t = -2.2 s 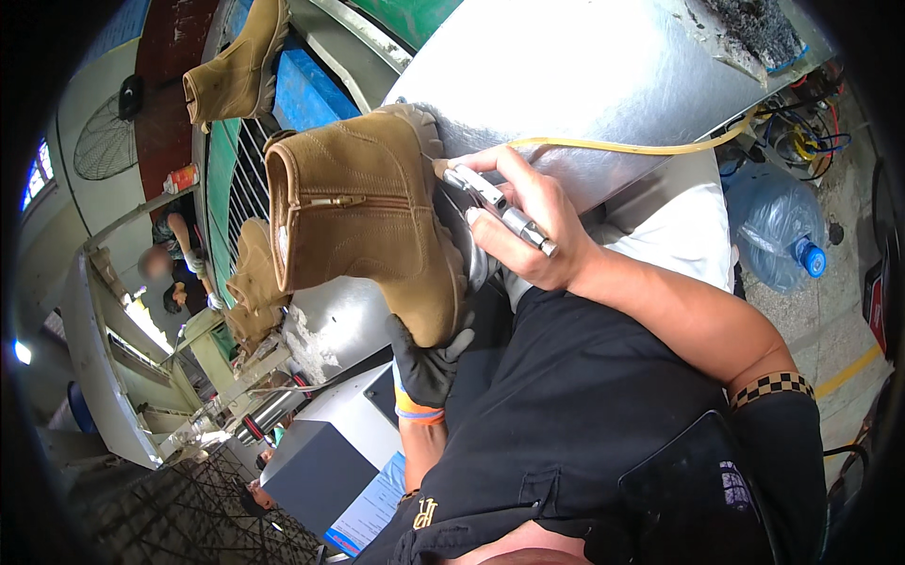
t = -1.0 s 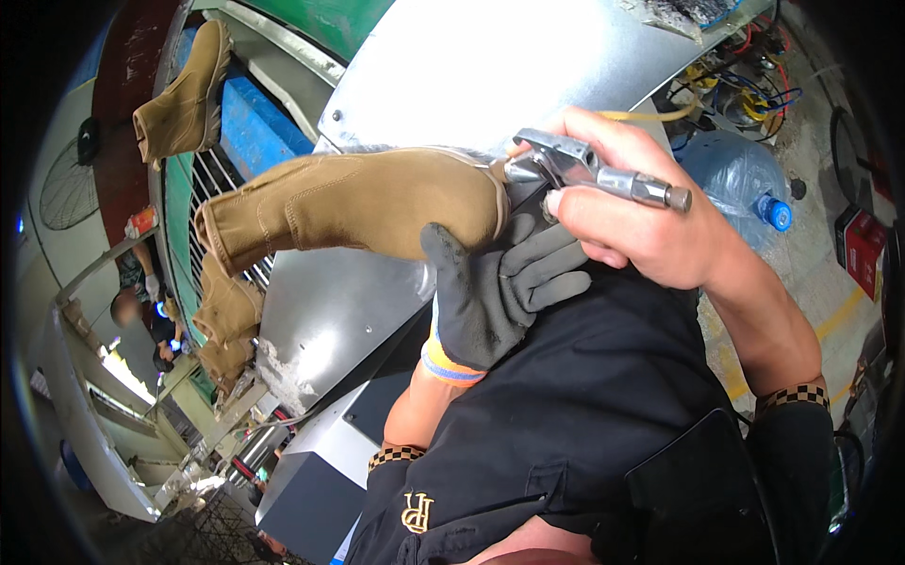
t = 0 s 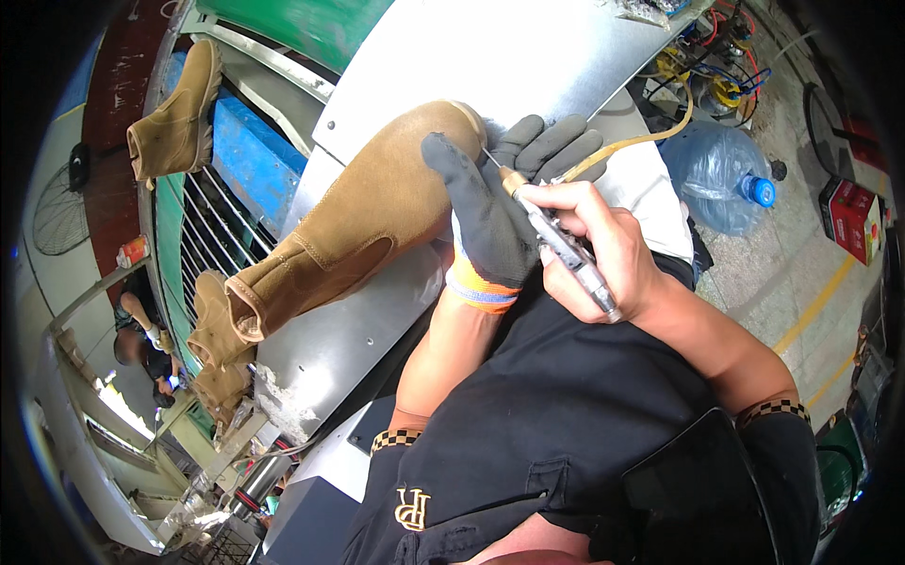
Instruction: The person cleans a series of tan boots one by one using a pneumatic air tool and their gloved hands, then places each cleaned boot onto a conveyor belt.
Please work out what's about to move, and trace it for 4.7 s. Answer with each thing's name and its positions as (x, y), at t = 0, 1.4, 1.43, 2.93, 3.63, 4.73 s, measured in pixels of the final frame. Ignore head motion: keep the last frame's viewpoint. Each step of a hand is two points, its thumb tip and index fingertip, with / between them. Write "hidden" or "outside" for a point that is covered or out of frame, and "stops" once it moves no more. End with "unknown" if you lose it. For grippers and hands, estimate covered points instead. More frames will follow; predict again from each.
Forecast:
metal pneumatic air tool with yellow hose: (559, 243) outside outside outside (677, 32) (436, 126)
tan boot: (361, 219) outside outside hidden hidden hidden
tan boot: (216, 325) (216, 325) (216, 325) (296, 306) (303, 299) (301, 193)
left hand: (460, 131)/(551, 119) outside outside (338, 339)/(279, 317) (160, 375)/(118, 342) (123, 176)/(133, 119)
right hand: (557, 245)/(539, 187) outside outside outside (647, 41)/outside (415, 161)/(365, 108)

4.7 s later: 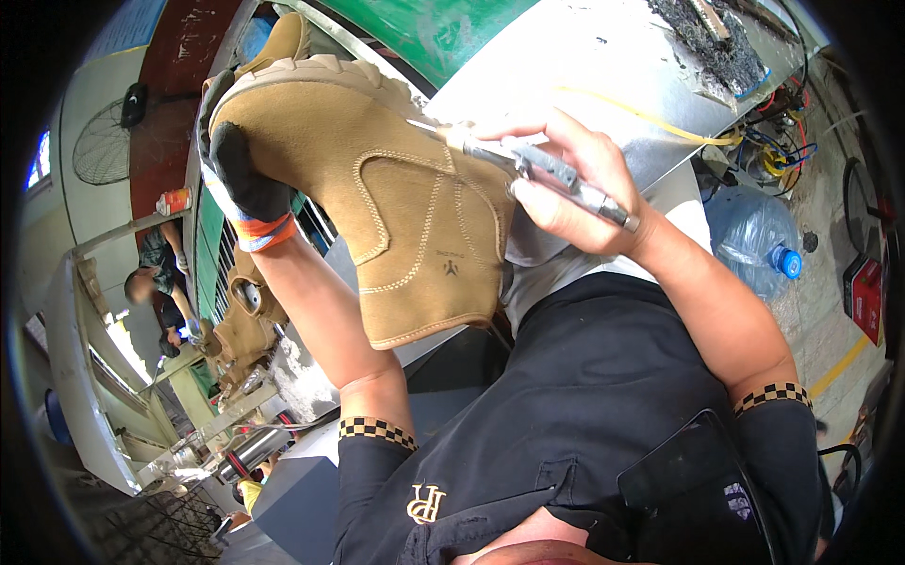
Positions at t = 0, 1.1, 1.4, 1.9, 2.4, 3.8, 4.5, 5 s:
metal pneumatic air tool with yellow hose: (544, 172) (537, 200) (515, 206) (521, 226) (561, 233) (619, 278) (588, 188) (621, 62)
tan boot: (382, 191) (375, 216) (366, 227) (396, 236) (435, 205) (442, 234) (449, 241) (403, 179)
left hand: (217, 131)/(231, 77) (280, 248)/(304, 210) (319, 295)/(337, 268) (406, 337)/(446, 315) (455, 296)/(517, 279) (501, 196)/(605, 195) (343, 326)/(287, 267) (255, 211)/(287, 148)
right hand: (523, 198)/(484, 138) (526, 214)/(503, 169) (504, 221)/(484, 171) (509, 240)/(497, 188) (548, 248)/(523, 214) (616, 280)/(607, 226) (578, 202)/(561, 152) (611, 64)/(594, 35)

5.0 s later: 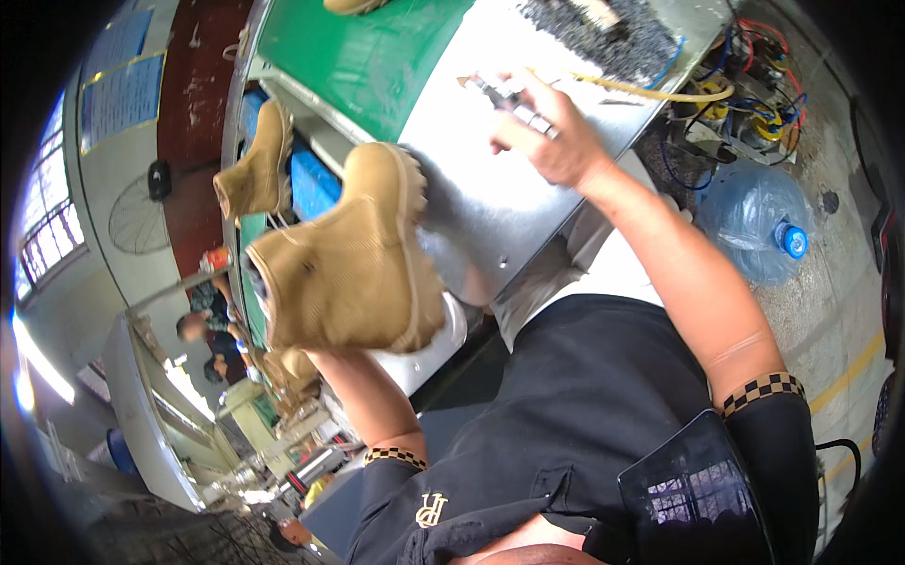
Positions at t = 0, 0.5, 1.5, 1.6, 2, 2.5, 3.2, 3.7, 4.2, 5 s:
metal pneumatic air tool with yellow hose: (509, 103) (515, 101) (514, 84) (516, 86) (527, 86) (517, 98) (431, 272) (300, 294) (423, 275) (472, 274)
tan boot: (356, 261) (367, 5) stops
tan boot: (292, 318) (292, 318) (298, 302) (300, 297) (373, 323) (381, 334) (357, 332) (326, 324) (342, 302) (366, 295)
left hand: (267, 296)/(279, 248) (289, 47)/(300, 35) (298, 293)/(290, 290) (293, 295)/(288, 288) (374, 385)/(368, 373) (406, 328)/(373, 291) (261, 352)/(224, 295) (238, 305)/(218, 248) (230, 289)/(241, 232) (261, 301)/(277, 258)
right hand: (494, 114)/(480, 84) (498, 116)/(485, 85) (493, 99)/(473, 67) (498, 101)/(479, 66) (505, 100)/(485, 70) (500, 121)/(489, 88) (420, 308)/(375, 250) (297, 323)/(259, 292) (417, 304)/(385, 263) (467, 298)/(444, 265)

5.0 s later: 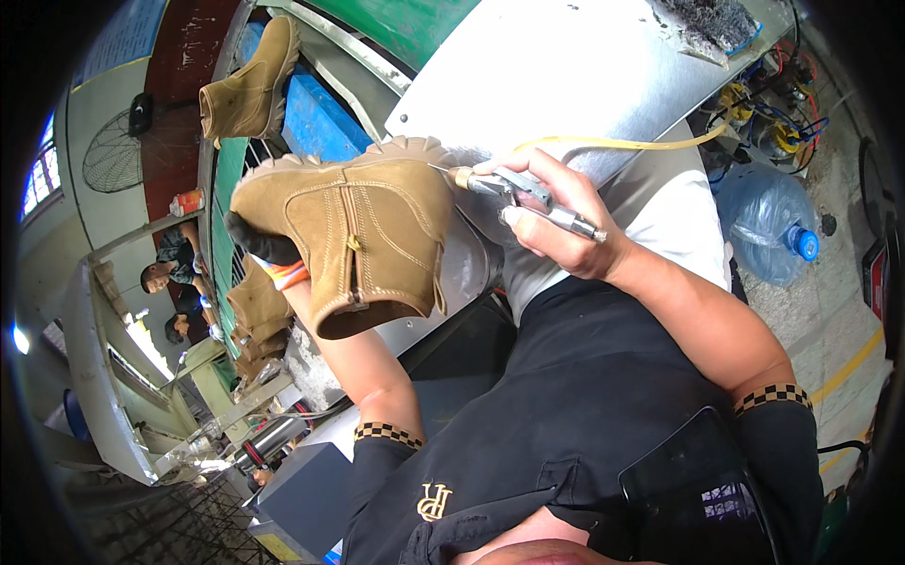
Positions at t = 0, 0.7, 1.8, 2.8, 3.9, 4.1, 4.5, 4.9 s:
metal pneumatic air tool with yellow hose: (526, 198) (480, 214) (557, 251) (647, 241) (645, 10) (637, 16) (642, 12) (652, 9)
tan boot: (361, 226) (353, 248) (395, 214) (432, 218) (417, 239) (394, 216) outside outside
left hand: (228, 224)/(256, 174) (342, 325)/(350, 303) (428, 301)/(492, 273) (464, 224)/(609, 203) (340, 295)/(342, 265) (307, 240)/(307, 210) outside (677, 423)/(715, 356)
right hand: (518, 225)/(486, 184) (474, 227)/(453, 182) (545, 271)/(523, 229) (634, 262)/(607, 218) (627, 8)/outside (625, 22)/outside (624, 22)/outside (634, 13)/outside

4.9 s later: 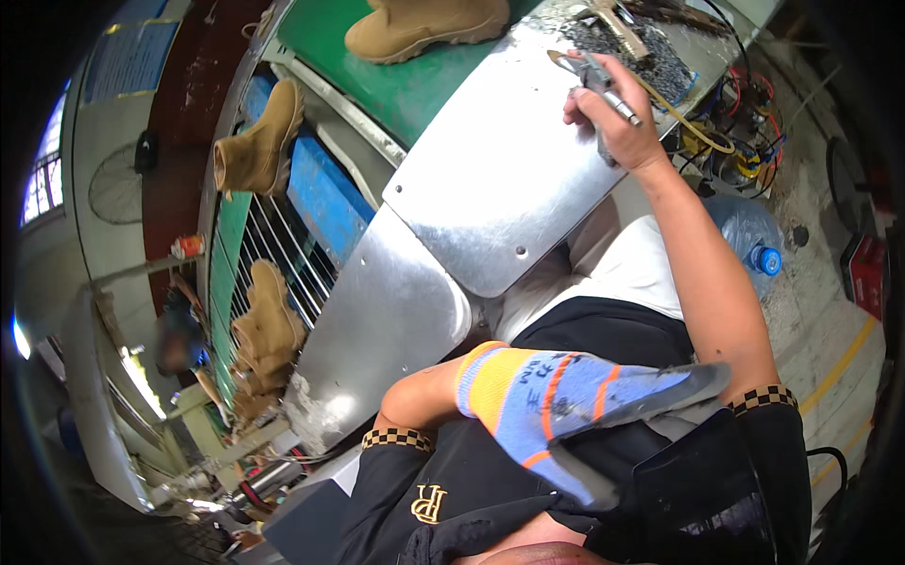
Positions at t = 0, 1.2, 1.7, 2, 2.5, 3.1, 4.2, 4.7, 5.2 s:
metal pneumatic air tool with yellow hose: (597, 82) (402, 187) (389, 182) (392, 178) (455, 189) (621, 108) (432, 228) (475, 255) (477, 253)
tan boot: (266, 318) (266, 318) (270, 300) (354, 310) (376, 336) (357, 323) (334, 267) (353, 281) (361, 286)
left hand: (633, 424)/(662, 367) (280, 293)/(243, 279) (279, 338)/(282, 344) (377, 382)/(363, 372) (415, 291)/(369, 244) (245, 359)/(216, 322) (221, 250)/(220, 202) (236, 257)/(256, 216) (271, 322)/(297, 280)
right hand: (581, 90)/(570, 58) (398, 204)/(384, 178) (378, 196)/(368, 177) (380, 191)/(371, 171) (442, 205)/(429, 180) (596, 112)/(592, 85) (423, 253)/(388, 215) (470, 275)/(441, 242) (466, 267)/(448, 237)

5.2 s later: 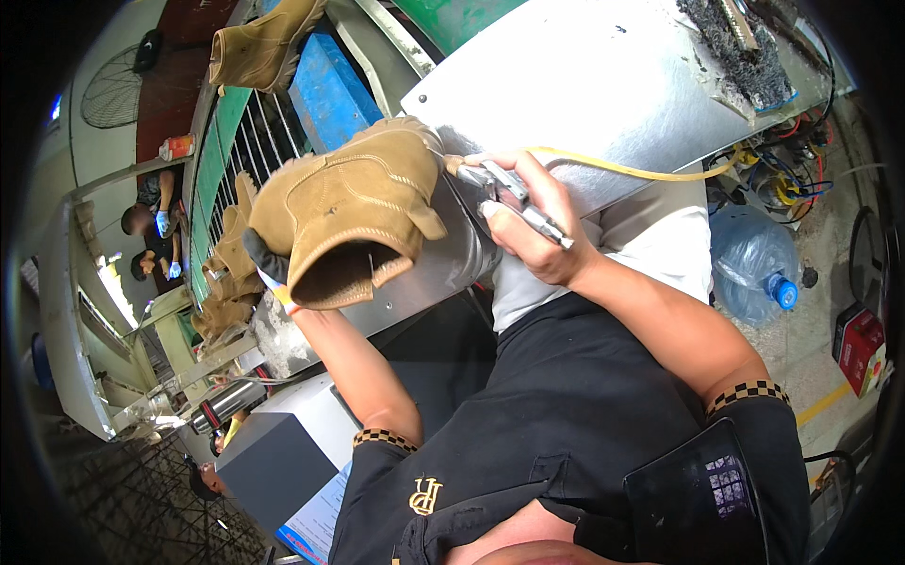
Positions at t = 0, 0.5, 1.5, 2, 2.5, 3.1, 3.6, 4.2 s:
metal pneumatic air tool with yellow hose: (509, 195) (467, 203) (594, 233) (613, 243) (567, 273) (564, 109) (564, 18) (585, 14)
tan boot: (353, 209) (348, 226) (404, 209) (408, 206) (393, 211) (389, 218) outside outside
left hand: (242, 239)/(279, 192) (344, 320)/(362, 300) (450, 256)/(533, 244) (454, 195)/(588, 195) (465, 172)/(569, 169) (304, 264)/(302, 236) outside (210, 93)/(188, 96)
right hand: (493, 210)/(476, 167) (449, 216)/(443, 177) (569, 255)/(545, 221) (588, 253)/(578, 202) (565, 281)/(558, 223) (547, 123)/(529, 102) (549, 24)/outside (571, 17)/outside

